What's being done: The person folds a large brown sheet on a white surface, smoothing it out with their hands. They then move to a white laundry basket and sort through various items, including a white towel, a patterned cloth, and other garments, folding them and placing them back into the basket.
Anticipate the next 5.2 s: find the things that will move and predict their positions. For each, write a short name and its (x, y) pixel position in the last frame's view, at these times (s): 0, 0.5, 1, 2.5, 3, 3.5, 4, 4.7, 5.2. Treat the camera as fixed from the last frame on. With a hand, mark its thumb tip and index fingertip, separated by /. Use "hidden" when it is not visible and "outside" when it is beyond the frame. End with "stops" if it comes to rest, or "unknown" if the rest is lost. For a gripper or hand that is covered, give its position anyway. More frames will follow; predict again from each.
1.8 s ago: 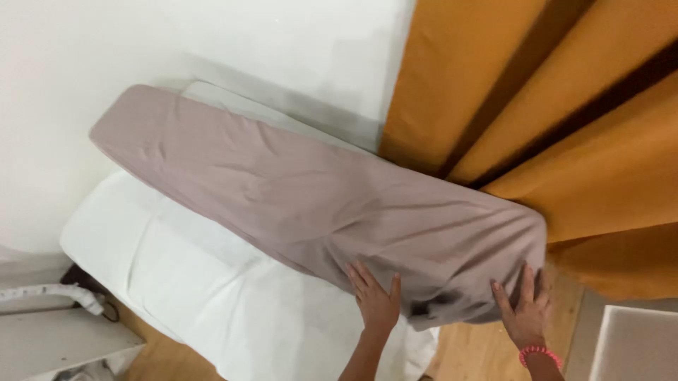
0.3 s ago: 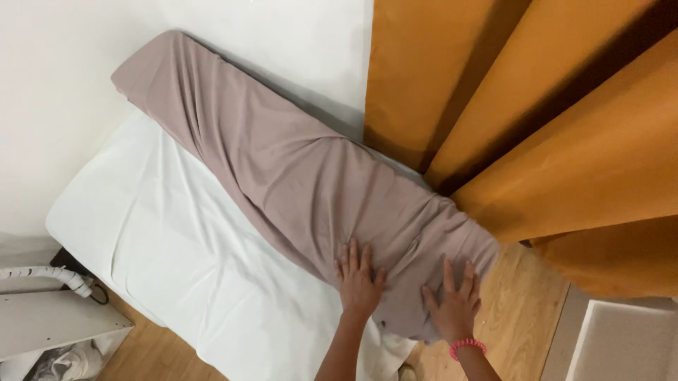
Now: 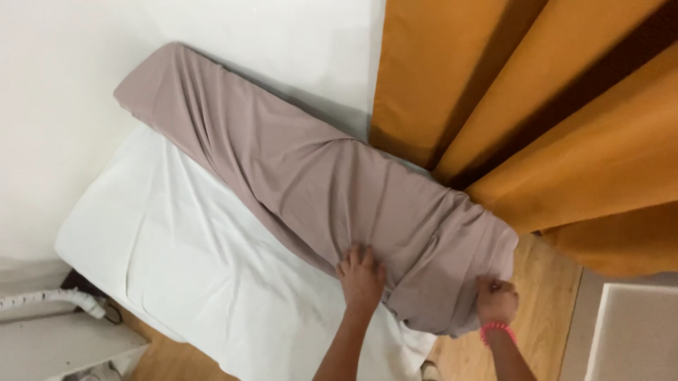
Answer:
large brown sheet: (316, 193) (310, 195) (306, 197) (278, 199) (269, 196) (274, 191) (296, 187) (291, 188) (288, 185)
left hand: (382, 266)/(368, 246) (384, 256)/(372, 239) (373, 254)/(369, 250) (248, 233)/(258, 212) (228, 204)/(231, 202) (229, 210)/(233, 196) (311, 221)/(313, 214) (411, 264)/(413, 252) (411, 260)/(409, 250)
right hand: (484, 276)/(501, 278) (509, 287)/(520, 282) (517, 277)/(529, 272) (331, 260)/(337, 250) (339, 275)/(349, 269) (386, 277)/(402, 262) (484, 284)/(498, 288) (503, 318)/(511, 311) (502, 303)/(502, 304)

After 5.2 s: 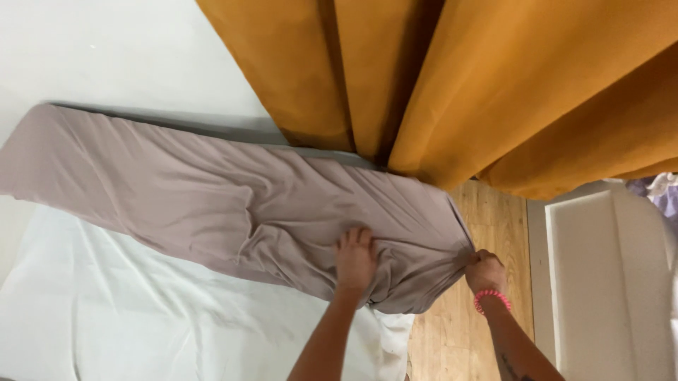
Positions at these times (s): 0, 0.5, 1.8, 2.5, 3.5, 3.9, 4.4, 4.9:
large brown sheet: (233, 208) (229, 212) (225, 221) (240, 230) (167, 221) (158, 218) (140, 222) (167, 221)
left hand: (375, 243)/(370, 235) (305, 243)/(302, 225) (217, 261)/(201, 233) (220, 270)/(213, 237) (109, 222)/(112, 217) (92, 223)/(93, 221) (48, 249)/(48, 244) (91, 205)/(87, 202)
right hand: (471, 255)/(471, 257) (365, 261)/(372, 236) (260, 277)/(265, 222) (273, 282)/(271, 231) (219, 264)/(216, 241) (177, 261)/(189, 237) (142, 256)/(144, 223) (145, 256)/(151, 223)

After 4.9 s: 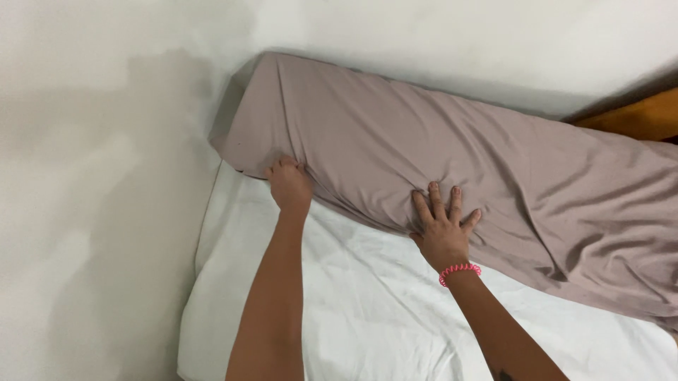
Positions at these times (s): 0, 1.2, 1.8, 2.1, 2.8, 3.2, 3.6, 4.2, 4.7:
large brown sheet: (493, 190) (499, 216) (505, 221) (493, 214) (559, 227) (580, 196) (550, 190) stops
left hand: (302, 169)/(295, 165) (279, 209)/(273, 207) (290, 203)/(277, 215) (236, 203)/(234, 208) (473, 257)/(420, 268) (544, 269)/(531, 231) (645, 287)/(625, 238) outside outside
right hand: (411, 237)/(417, 192) (366, 257)/(384, 207) (356, 260)/(370, 213) (379, 270)/(374, 214) (572, 305)/(619, 258) (638, 290)/(671, 242) outside outside outside

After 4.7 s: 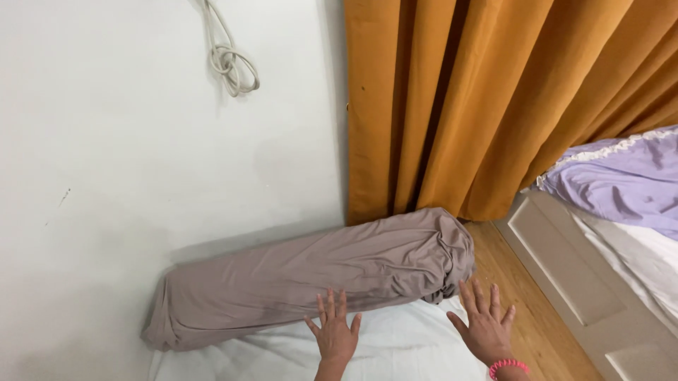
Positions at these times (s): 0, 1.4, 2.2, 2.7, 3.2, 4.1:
large brown sheet: (312, 278) (312, 278) (314, 293) (317, 289) (320, 277) (317, 277)
left hand: (361, 315)/(343, 291) (424, 284)/(395, 274) (435, 264)/(399, 257) (429, 267)/(410, 249) (430, 256)/(406, 236) (384, 299)/(370, 275)
right hand: (448, 315)/(463, 282) (454, 265)/(446, 235) (431, 263)/(428, 240) (427, 245)/(423, 220) (432, 241)/(434, 216) (415, 277)/(403, 254)

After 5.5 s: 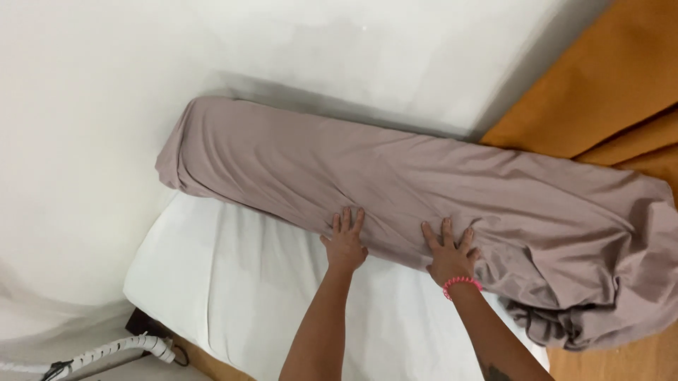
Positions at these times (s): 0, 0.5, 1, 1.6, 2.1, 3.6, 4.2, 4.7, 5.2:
large brown sheet: (413, 206) (406, 206) (400, 202) (392, 195) (374, 193) (370, 181) stops
left hand: (364, 253)/(362, 212) (358, 252)/(359, 212) (346, 247)/(355, 210) (313, 226)/(332, 201) (231, 184)/(236, 165) (237, 222)/(233, 178) (217, 290)/(195, 222) (208, 353)/(197, 276) (202, 362)/(188, 288)
right hand: (428, 268)/(425, 223) (429, 268)/(420, 223) (433, 248)/(424, 220) (365, 237)/(378, 203) (325, 221)/(336, 193) (296, 234)/(315, 198) (327, 292)/(372, 255) outside/(415, 355) outside

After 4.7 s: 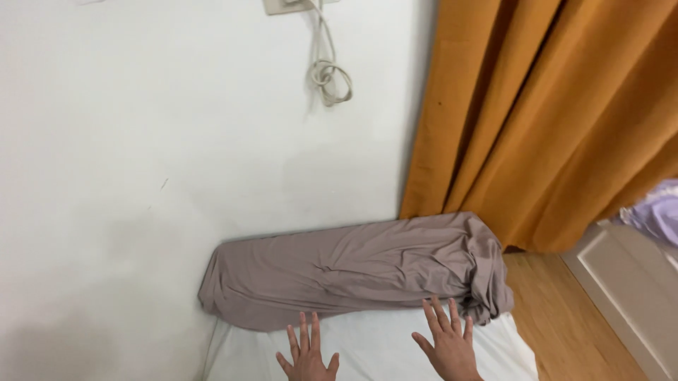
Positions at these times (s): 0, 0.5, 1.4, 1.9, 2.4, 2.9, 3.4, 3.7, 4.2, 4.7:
left hand: (334, 358)/(315, 317) (333, 365)/(314, 322) (464, 331)/(437, 290) (510, 304)/(491, 262) (525, 298)/(506, 256) (550, 280)/(525, 244) (561, 274)/(539, 240) (553, 281)/(529, 246) (515, 288)/(493, 257) (490, 284)/(470, 259)
right hand: (414, 337)/(427, 303) (471, 355)/(492, 324) (551, 326)/(554, 293) (548, 296)/(554, 260) (537, 288)/(539, 254) (559, 274)/(548, 244) (562, 273)/(553, 245) (555, 274)/(547, 245) (522, 279)/(517, 255) (493, 278)/(488, 261)

